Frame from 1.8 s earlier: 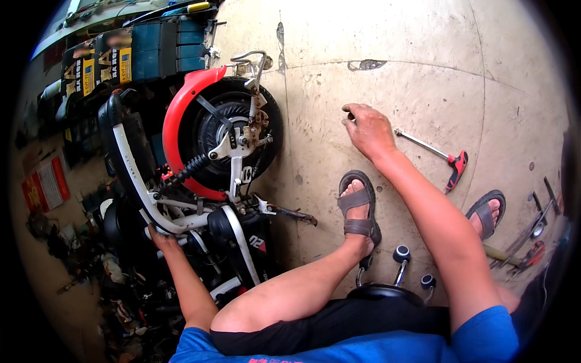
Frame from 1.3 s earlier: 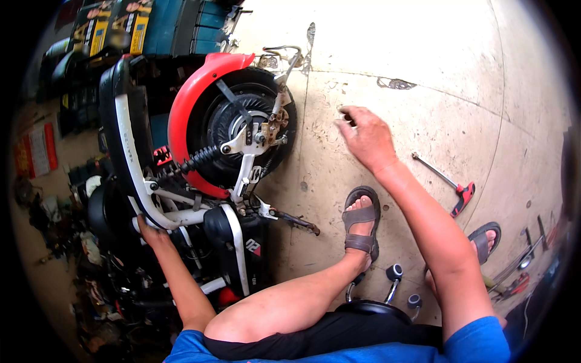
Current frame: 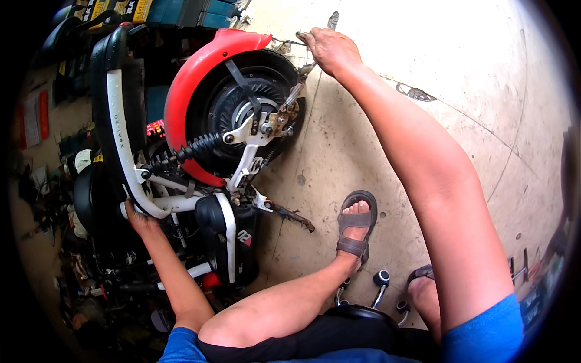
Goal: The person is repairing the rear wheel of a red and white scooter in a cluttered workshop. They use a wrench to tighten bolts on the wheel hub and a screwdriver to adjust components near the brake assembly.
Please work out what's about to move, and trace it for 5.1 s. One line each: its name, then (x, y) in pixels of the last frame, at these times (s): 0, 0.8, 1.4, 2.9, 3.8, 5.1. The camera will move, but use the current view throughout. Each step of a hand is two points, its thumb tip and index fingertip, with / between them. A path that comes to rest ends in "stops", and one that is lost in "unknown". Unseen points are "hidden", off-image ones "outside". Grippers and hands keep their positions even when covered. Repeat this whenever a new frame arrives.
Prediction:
T-handle socket wrench with red and black grip: hidden hidden (446, 196) (332, 158) (326, 156) (343, 139)
left hand: (127, 197)/(132, 190) (125, 194)/(130, 187) (128, 189)/(133, 181) (130, 188)/(134, 187) (137, 183)/(144, 180) (140, 179)/(153, 178)
right hand: (303, 34)/(315, 41) (365, 90)/(371, 67) (453, 225)/(473, 212) (348, 179)/(360, 176) (343, 175)/(357, 168) (358, 155)/(370, 153)

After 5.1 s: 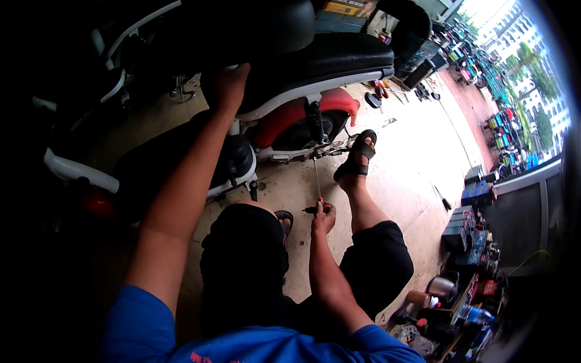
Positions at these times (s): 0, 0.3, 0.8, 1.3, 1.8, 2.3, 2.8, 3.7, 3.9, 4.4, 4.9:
T-handle socket wrench with red and black grip: (319, 189) (325, 189) (330, 186) (333, 186) (325, 188) (336, 184) (328, 187) stops
left hand: (248, 65)/(238, 75) (249, 65)/(240, 79) (252, 62)/(243, 75) (257, 62)/(250, 77) (250, 63)/(242, 75) (256, 62)/(248, 74) (258, 66)/(249, 82) (259, 69)/(252, 75) (255, 66)/(246, 68) (255, 69)/(246, 75) (252, 67)/(242, 83)
right hand: (321, 202)/(325, 206) (331, 199)/(333, 199) (338, 198)/(330, 194) (361, 198)/(346, 205) (327, 204)/(327, 207) (352, 197)/(342, 193) (322, 207)/(329, 200) (338, 195)/(331, 199) (331, 193)/(330, 201) (312, 211)/(337, 198) (323, 204)/(342, 197)

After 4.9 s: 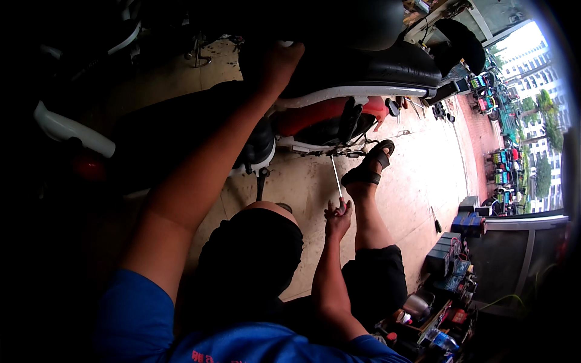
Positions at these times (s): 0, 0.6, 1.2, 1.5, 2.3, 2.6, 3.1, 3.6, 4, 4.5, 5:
T-handle socket wrench with red and black grip: (339, 186) (347, 183) (332, 186) (337, 187) (332, 189) (325, 187) (343, 188) stops
left hand: (300, 47)/(284, 62) (305, 51)/(291, 64) (313, 50)/(291, 30) (310, 48)/(291, 36) (312, 37)/(298, 34) (305, 33)/(291, 30) (310, 35)/(293, 29) (311, 35)/(296, 29) (303, 39)/(294, 34) (308, 49)/(299, 50) (309, 50)/(299, 42)
right hand: (330, 205)/(350, 201) (363, 196)/(357, 198) (338, 196)/(332, 198) (338, 197)/(334, 202) (330, 202)/(325, 200) (324, 197)/(319, 194) (342, 198)/(343, 196) (344, 194)/(350, 192) (349, 189)/(348, 193) (345, 192)/(340, 208) (343, 200)/(348, 208)

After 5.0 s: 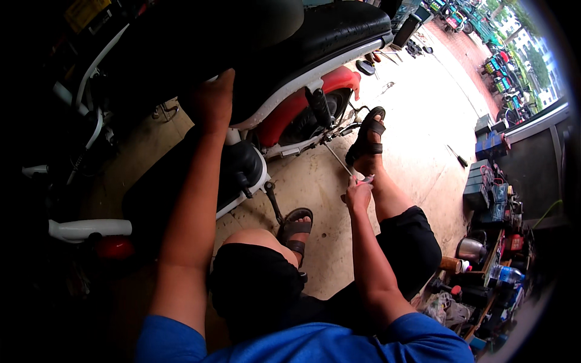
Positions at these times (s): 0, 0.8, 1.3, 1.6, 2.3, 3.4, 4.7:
left hand: (227, 68)/(216, 65) (220, 63)/(203, 60) (218, 62)/(207, 58) (222, 60)/(205, 56) (214, 62)/(198, 61) (221, 63)/(202, 61) (222, 65)/(209, 67)
right hand: (349, 179)/(357, 184) (354, 179)/(356, 173) (351, 166)/(349, 170) (366, 163)/(353, 171) (352, 173)/(347, 170) (357, 173)/(348, 181) (356, 177)/(347, 176)

